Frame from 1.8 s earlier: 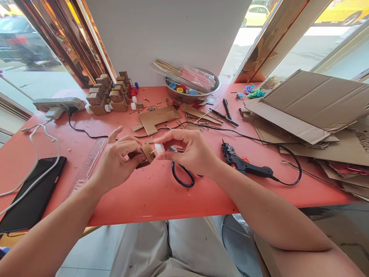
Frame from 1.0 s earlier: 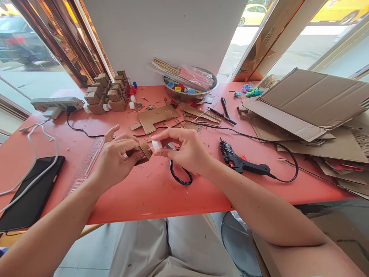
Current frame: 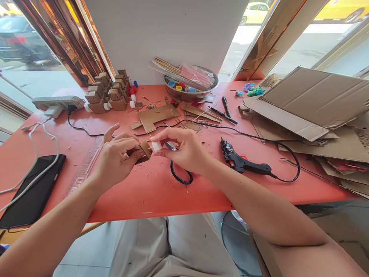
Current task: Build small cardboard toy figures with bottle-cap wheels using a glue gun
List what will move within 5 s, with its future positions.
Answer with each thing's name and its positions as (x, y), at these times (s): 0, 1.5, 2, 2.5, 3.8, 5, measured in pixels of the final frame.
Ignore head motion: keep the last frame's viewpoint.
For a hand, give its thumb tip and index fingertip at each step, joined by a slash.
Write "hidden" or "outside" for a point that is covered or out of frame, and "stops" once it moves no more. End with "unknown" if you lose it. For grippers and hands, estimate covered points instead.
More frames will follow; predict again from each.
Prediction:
right hand: (146, 152)/(148, 147) (150, 152)/(146, 148) (148, 157)/(150, 150) (155, 154)/(153, 149) (159, 152)/(155, 148) (160, 151)/(153, 147)

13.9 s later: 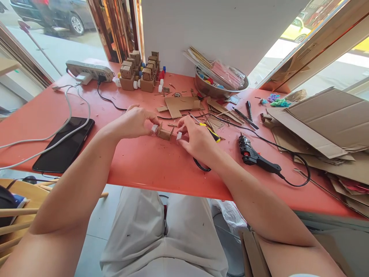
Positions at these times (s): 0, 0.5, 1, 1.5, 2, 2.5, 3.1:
cardboard toy body with axle and wheel: (165, 133) (165, 132) (166, 134) (159, 129) (148, 122) hidden hidden
small shiny round trinket: (177, 95) (177, 95) (177, 95) (177, 95) (177, 93) (177, 91) (173, 128)
left hand: (155, 132)/(158, 129) (158, 132)/(163, 124) (157, 133)/(160, 129) (176, 124)/(179, 115) (181, 190)/(180, 179) (177, 119)/(187, 125) (191, 128)/(182, 130)
right hand: (179, 140)/(173, 129) (177, 140)/(171, 129) (176, 139)/(170, 128) (181, 117)/(180, 102) (174, 99)/(182, 98) (173, 94)/(173, 91) (178, 134)/(170, 131)

